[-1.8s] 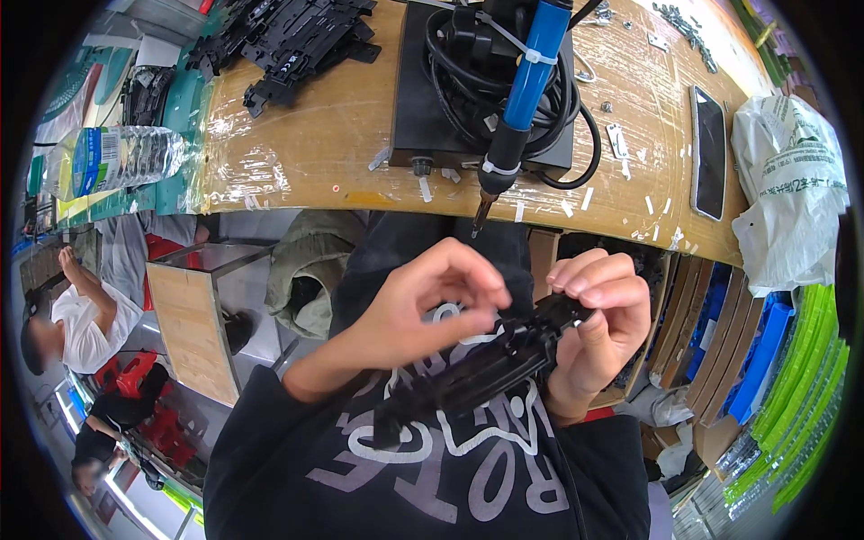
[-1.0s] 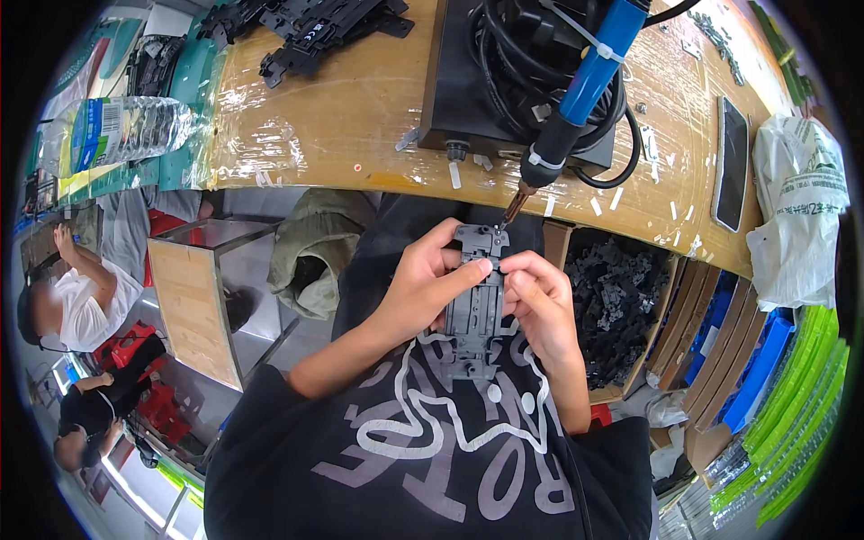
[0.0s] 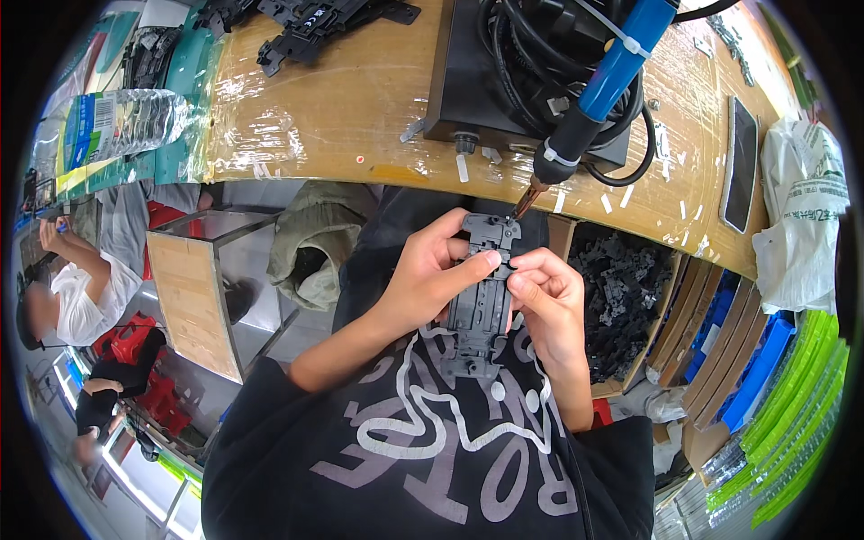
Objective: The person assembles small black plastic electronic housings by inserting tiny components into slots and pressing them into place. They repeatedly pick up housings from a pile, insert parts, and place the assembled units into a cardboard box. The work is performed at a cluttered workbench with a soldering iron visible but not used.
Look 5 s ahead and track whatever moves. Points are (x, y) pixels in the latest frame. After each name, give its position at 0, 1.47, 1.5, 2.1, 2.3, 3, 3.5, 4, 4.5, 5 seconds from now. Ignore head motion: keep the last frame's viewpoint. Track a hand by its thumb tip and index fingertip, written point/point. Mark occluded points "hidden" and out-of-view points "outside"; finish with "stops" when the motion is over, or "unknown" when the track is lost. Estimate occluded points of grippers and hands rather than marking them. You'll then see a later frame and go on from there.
black plastic housing: (482, 294) (483, 292) (483, 292) (502, 278) hidden hidden hidden hidden hidden hidden
black plastic housing: (321, 15) (321, 15) (321, 15) (321, 15) (321, 15) outside (314, 1) (289, 81) (311, 162) (456, 256)
small metal clip: hidden hidden hidden hidden hidden hidden hidden hidden (734, 62) (686, 114)
left hand: (489, 261)/(492, 232) (495, 249)/(491, 228) (494, 248)/(490, 227) (475, 252)/(465, 229) (376, 200)/(373, 181) (358, 10)/outside (311, 22)/(296, 12) (281, 89)/(271, 74) (315, 182)/(298, 139) (448, 292)/(433, 247)
right hand: (517, 277)/(512, 268) (520, 272)/(512, 264) (520, 271)/(513, 264) (532, 255)/(529, 251) (610, 256)/(608, 249) (773, 211)/(776, 203) (721, 58)/(725, 52) (729, 57)/(733, 53) (744, 76)/(742, 70) (700, 120)/(703, 114)

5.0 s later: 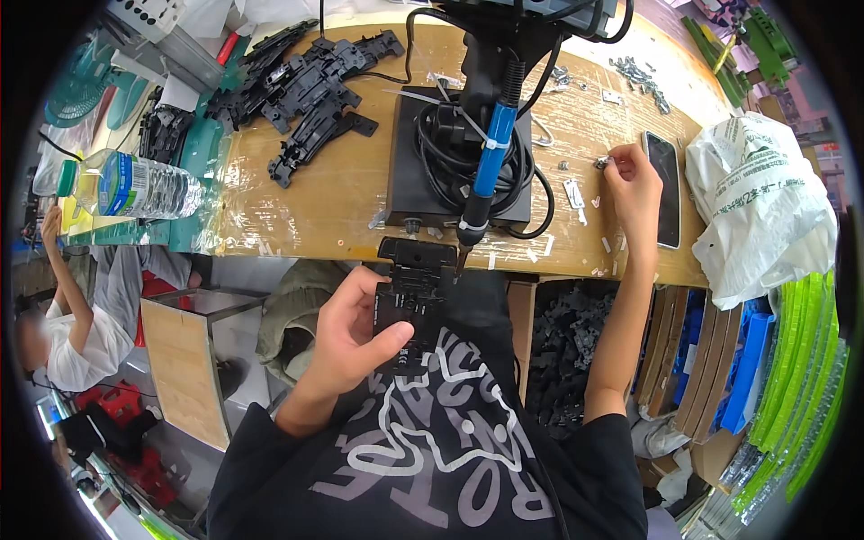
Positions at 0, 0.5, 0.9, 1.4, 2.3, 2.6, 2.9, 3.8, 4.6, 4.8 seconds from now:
black plastic housing: (412, 305) (448, 308) (407, 307) (412, 332) (421, 359) (441, 404) (442, 372) (443, 343) stops
small metal clip: (602, 162) (571, 252) (506, 309) (500, 306) (504, 322) (482, 315) (468, 311) (456, 285) stops
left hand: (407, 329)/(394, 299) (446, 341)/(430, 307) (436, 331)/(406, 297) (445, 346)/(406, 327) (451, 377)/(418, 350) (457, 362)/(474, 351) (451, 336)/(459, 324) (444, 307)/(448, 298) (445, 302)/(447, 290) (446, 302)/(447, 289)
right hand: (615, 162)/(617, 156) (577, 255)/(582, 248) (510, 316)/(528, 294) (504, 312)/(533, 291) (506, 322)/(510, 307) (495, 350)/(495, 338) (482, 320)/(483, 307) (463, 327)/(458, 326) (463, 319)/(458, 319) (464, 319)/(458, 318)

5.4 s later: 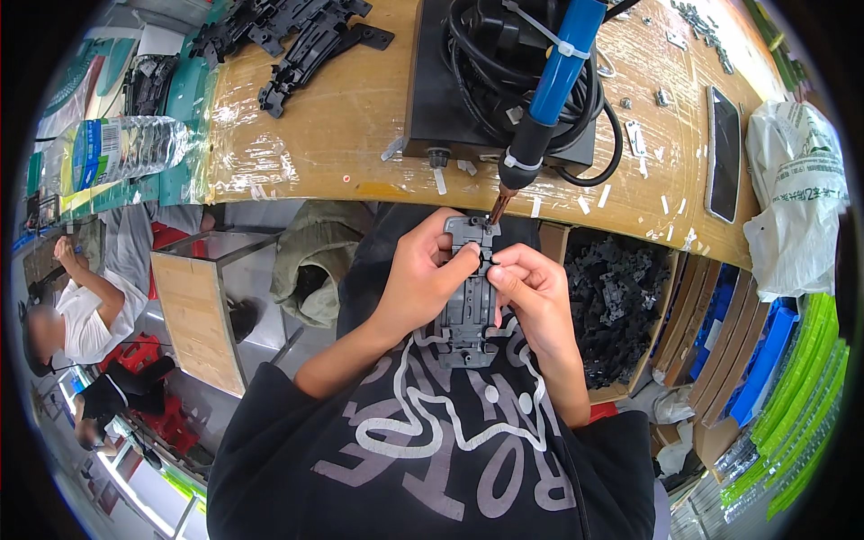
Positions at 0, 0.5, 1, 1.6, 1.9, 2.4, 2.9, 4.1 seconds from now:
black plastic housing: (468, 292) (470, 291) (468, 290) (471, 294) (471, 299) (554, 268) hidden hidden
black plastic housing: (301, 63) (301, 63) (301, 63) (301, 63) (301, 63) (301, 63) (308, 59) (294, 155)
left hand: (476, 249)/(479, 231) (474, 248)/(479, 228) (475, 247)/(479, 230) (477, 250)/(477, 236) (478, 258)/(476, 245) (387, 234)/(388, 209) (308, 90)/(281, 59) (254, 167)/(235, 131)

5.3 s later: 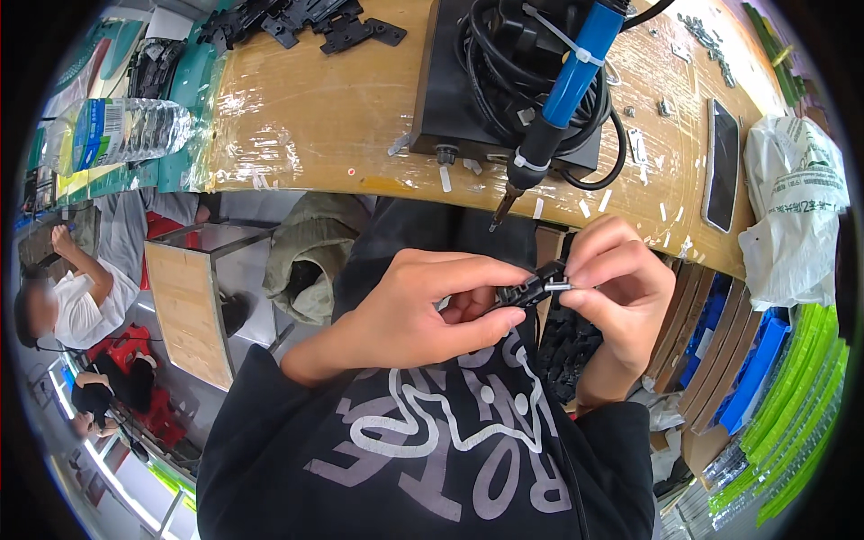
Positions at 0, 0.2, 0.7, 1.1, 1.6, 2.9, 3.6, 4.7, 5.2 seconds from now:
black plastic housing: (510, 296) (511, 300) (505, 303) (507, 329) (450, 346) (464, 297) (465, 289) stops
small metal clip: (556, 286) (551, 286) (542, 285) (535, 308) hidden (490, 232) (490, 225) stops
left hand: (506, 325)/(519, 286) (507, 325)/(521, 291) (500, 323)/(516, 289) (504, 353)/(506, 323) (482, 311)/(498, 306) (476, 258)/(480, 250) (480, 250)/(483, 240) (479, 245)/(484, 235) (476, 243)/(484, 232)
right hand: (562, 298)/(583, 279) (553, 297)/(571, 278) (543, 291)/(561, 278) (537, 312)/(544, 298) (512, 301)/(514, 287) (485, 297)/(491, 276) (487, 287)/(491, 268) stops

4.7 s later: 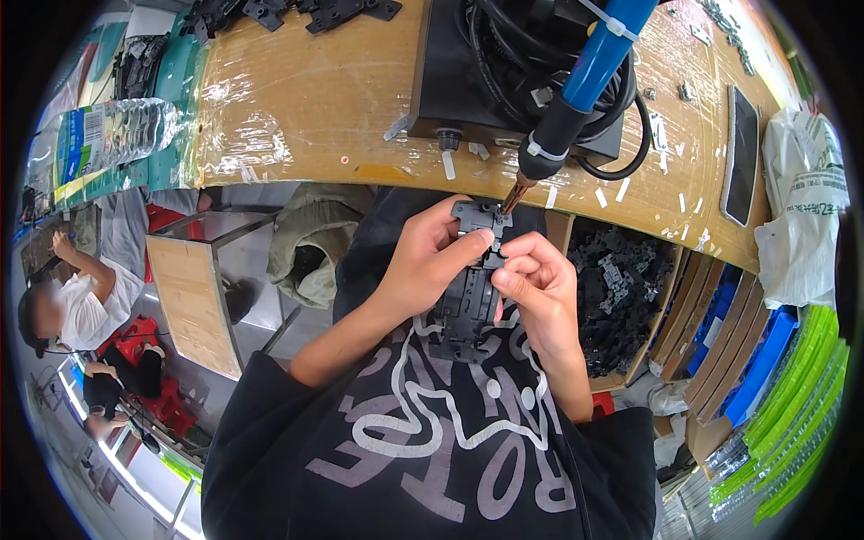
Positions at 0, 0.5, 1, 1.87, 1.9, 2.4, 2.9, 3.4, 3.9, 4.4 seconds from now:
black plastic housing: (473, 281) (472, 279) (577, 245) hidden hidden hidden hidden hidden hidden hidden
left hand: (487, 235)/(493, 224) (484, 233)/(492, 220) (400, 252)/(421, 213) outside outside outside outside outside outside outside
right hand: (499, 273)/(501, 256) (498, 272)/(501, 255) (592, 247)/(587, 240) (735, 148)/(765, 151) (732, 143)/(763, 149) (739, 135)/(767, 136) (747, 69)/(743, 62) (754, 76)/(749, 69) (756, 80)/(752, 70) (730, 97)/(731, 89)

